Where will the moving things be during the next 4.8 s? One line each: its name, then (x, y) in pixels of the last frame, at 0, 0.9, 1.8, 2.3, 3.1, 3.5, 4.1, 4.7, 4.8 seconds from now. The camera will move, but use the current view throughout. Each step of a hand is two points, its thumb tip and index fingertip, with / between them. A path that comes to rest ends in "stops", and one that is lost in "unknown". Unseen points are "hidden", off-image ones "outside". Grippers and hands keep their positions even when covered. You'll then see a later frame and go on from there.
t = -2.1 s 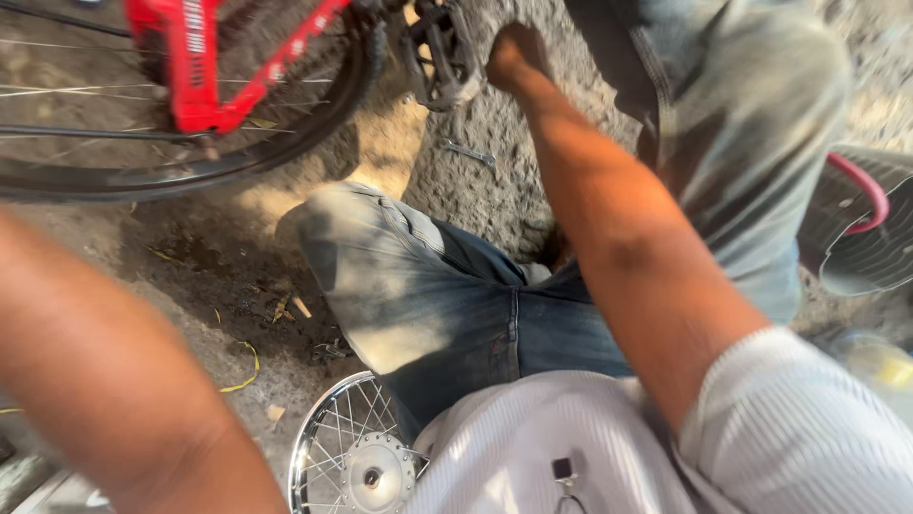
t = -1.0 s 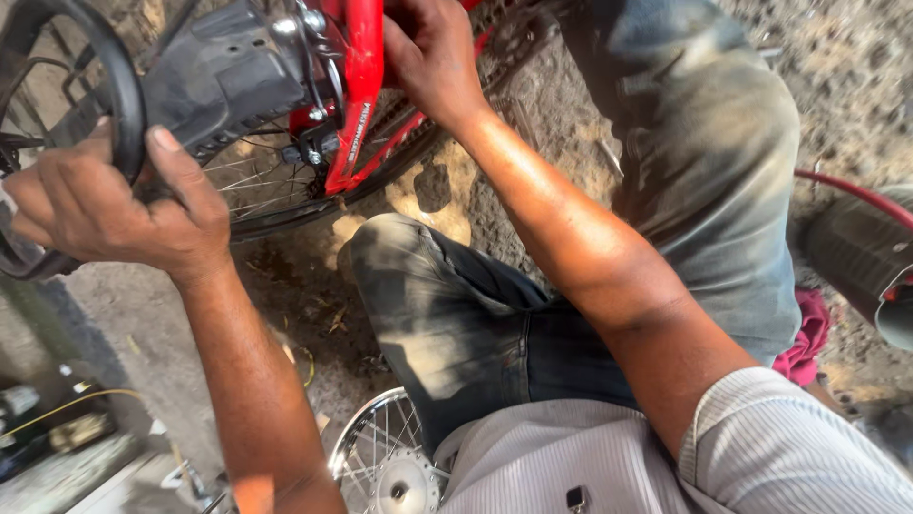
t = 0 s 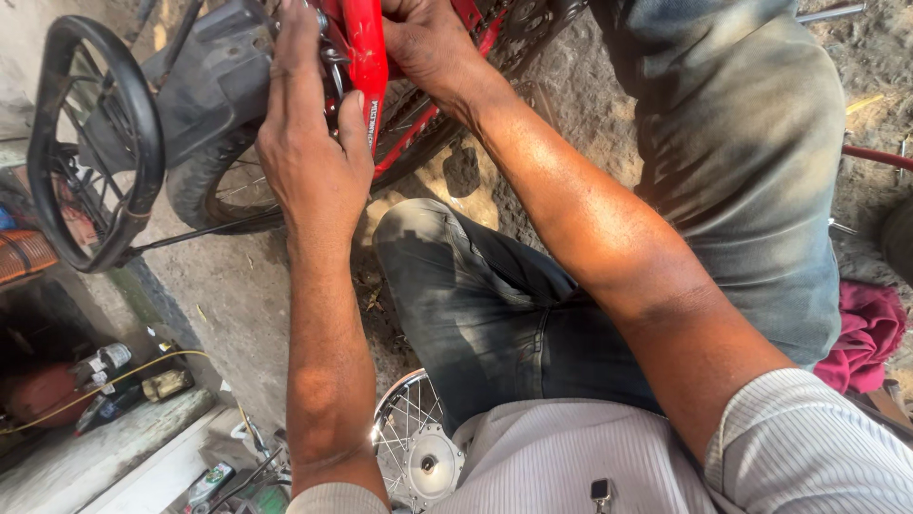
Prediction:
left hand: (356, 97)/(301, 23) (347, 96)/(261, 25) (351, 97)/(273, 23) (336, 109)/(257, 24) (326, 123)/(235, 38) (343, 109)/(257, 14) (279, 128)/(213, 93) (367, 109)/(286, 41) (371, 104)/(291, 33)
right hand: (347, 24)/(340, 28) (340, 28)/(332, 26) (399, 3)/outside (397, 14)/(403, 16) (407, 5)/outside outside outside (349, 21)/(338, 22) (347, 24)/(338, 27)

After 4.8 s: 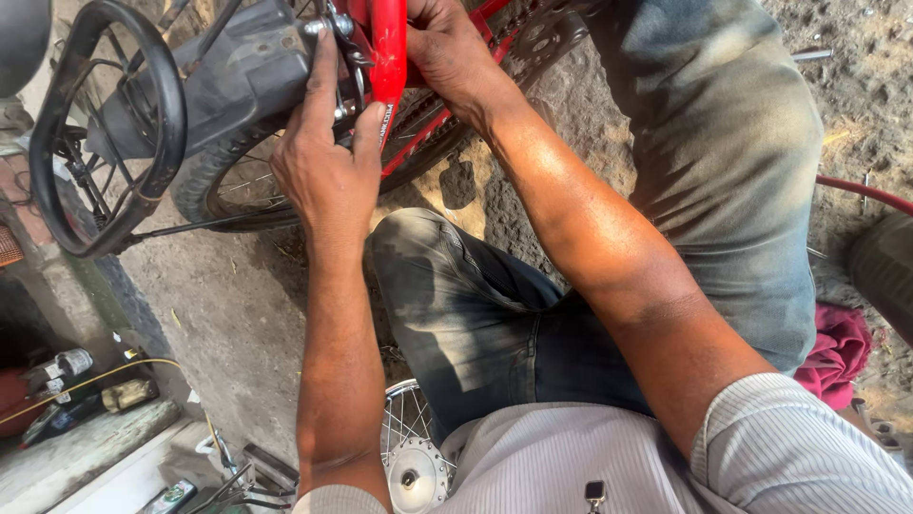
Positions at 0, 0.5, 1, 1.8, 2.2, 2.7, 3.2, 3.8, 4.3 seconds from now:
right hand: (370, 30)/(362, 32) (374, 33)/(367, 30) (372, 28)/(368, 23) (368, 28)/(365, 18) (366, 28)/(364, 17) (370, 35)/(365, 17) (368, 31)/(366, 13) (364, 38)/(358, 11) (361, 40)/(358, 22)

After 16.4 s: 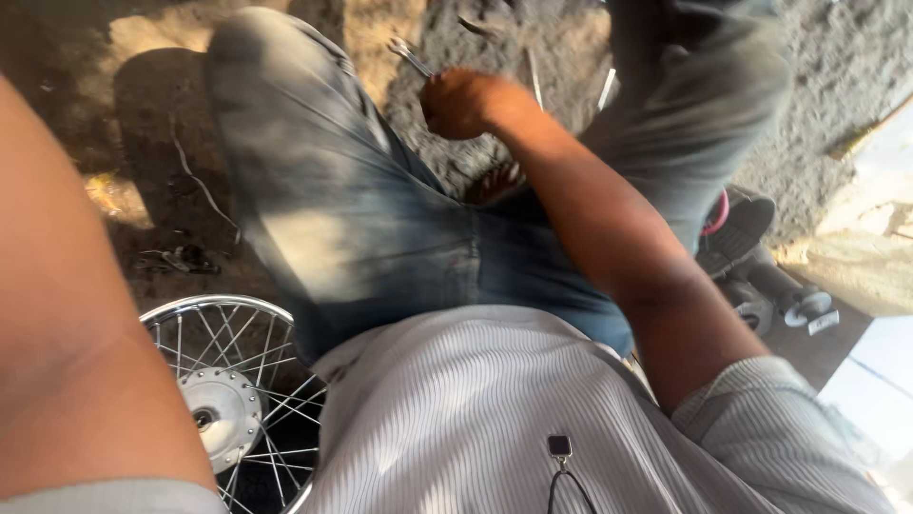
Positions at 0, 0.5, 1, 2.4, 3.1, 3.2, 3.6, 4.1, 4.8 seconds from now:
small metal wrench: (418, 64) (425, 49) hidden outside outside outside outside outside outside
right hand: (442, 116)/(452, 113) (440, 68)/(441, 44) (427, 98)/(429, 92) outside outside outside outside outside outside

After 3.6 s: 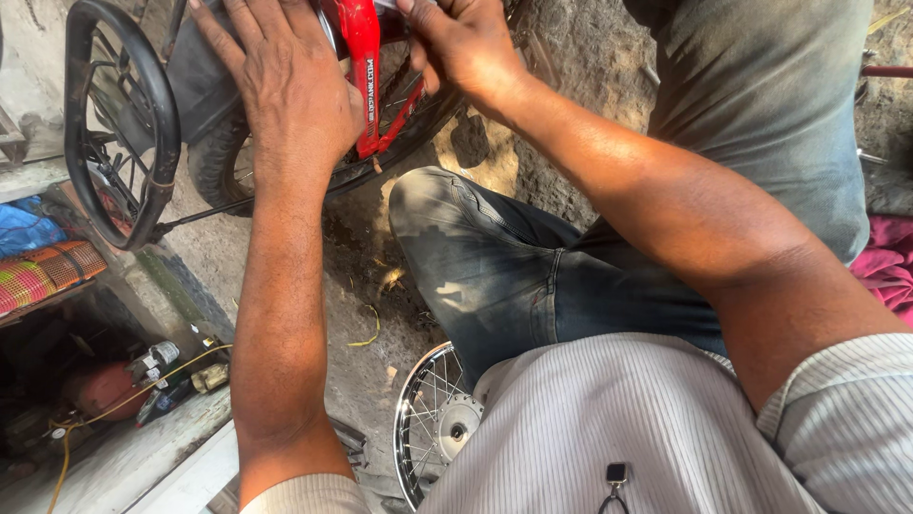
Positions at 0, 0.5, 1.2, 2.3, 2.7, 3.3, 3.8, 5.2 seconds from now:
small metal wrench: (388, 6) (388, 22) (387, 44) (392, 30) (392, 42) (389, 36) hidden (392, 31)
left hand: (338, 77)/outside (340, 75)/outside (354, 82)/outside (350, 80)/outside (351, 82)/outside (357, 74)/outside (349, 75)/outside (339, 65)/outside
right hand: outside/(402, 32) outside (391, 49)/(389, 47) (400, 48)/(411, 55) (395, 58)/(423, 62) (398, 54)/(402, 43) (398, 22)/(405, 32) (401, 46)/(416, 46)

